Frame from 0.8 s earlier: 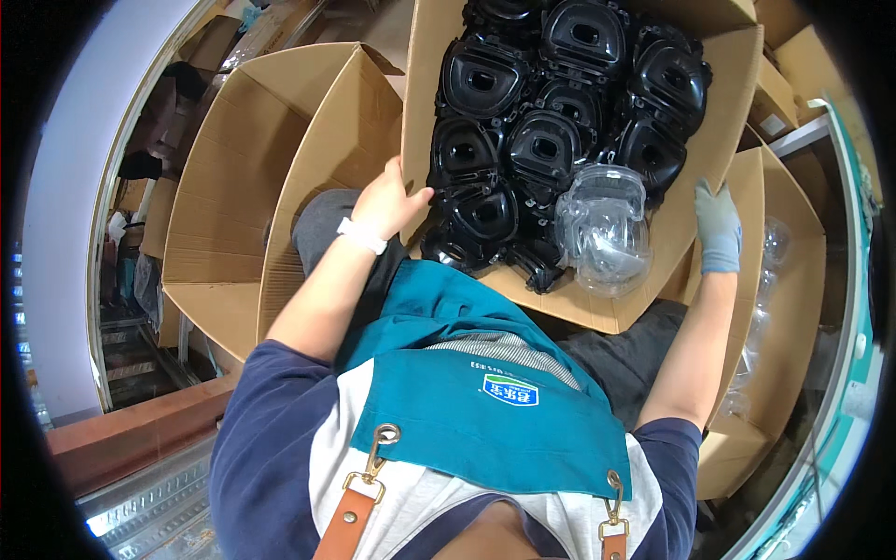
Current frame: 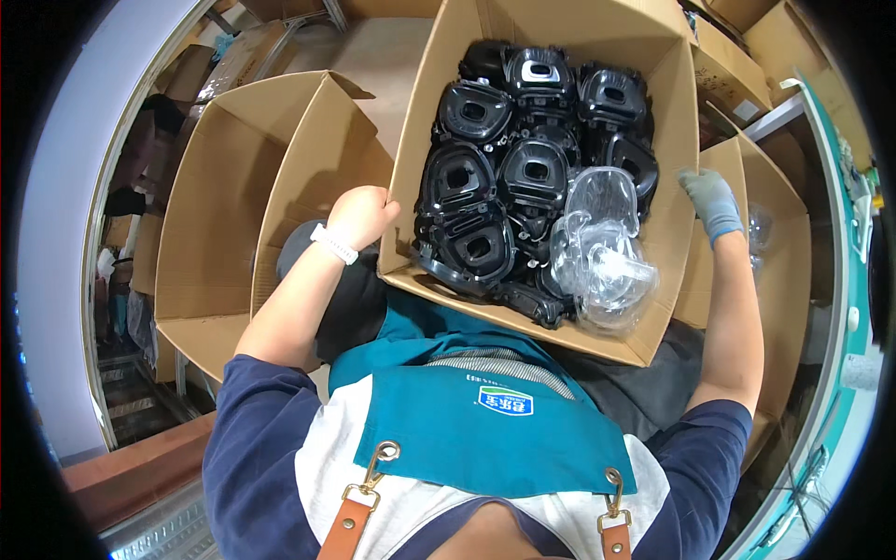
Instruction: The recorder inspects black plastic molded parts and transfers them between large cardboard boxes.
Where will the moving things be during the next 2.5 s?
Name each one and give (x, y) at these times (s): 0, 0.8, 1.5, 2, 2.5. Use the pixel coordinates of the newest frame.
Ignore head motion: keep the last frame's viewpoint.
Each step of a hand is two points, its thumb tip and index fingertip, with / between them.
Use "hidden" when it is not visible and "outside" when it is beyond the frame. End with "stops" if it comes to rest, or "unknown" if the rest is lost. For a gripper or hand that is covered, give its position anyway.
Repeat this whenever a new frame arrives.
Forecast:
clear plastic cover: (613, 277) (604, 264) (564, 390) (602, 185) (598, 171)
black molded plastic part: (458, 178) (458, 178) (488, 166) (526, 176) hidden
left hand: (395, 206)/(384, 210) (469, 243)/(480, 212) (509, 149)/(501, 152) (468, 149)/(527, 144) (589, 265)/(602, 153)
right hand: (681, 172)/(688, 180) (597, 290)/(630, 245) (562, 399)/(528, 322) (587, 282)/(652, 143) (639, 198)/(604, 171)

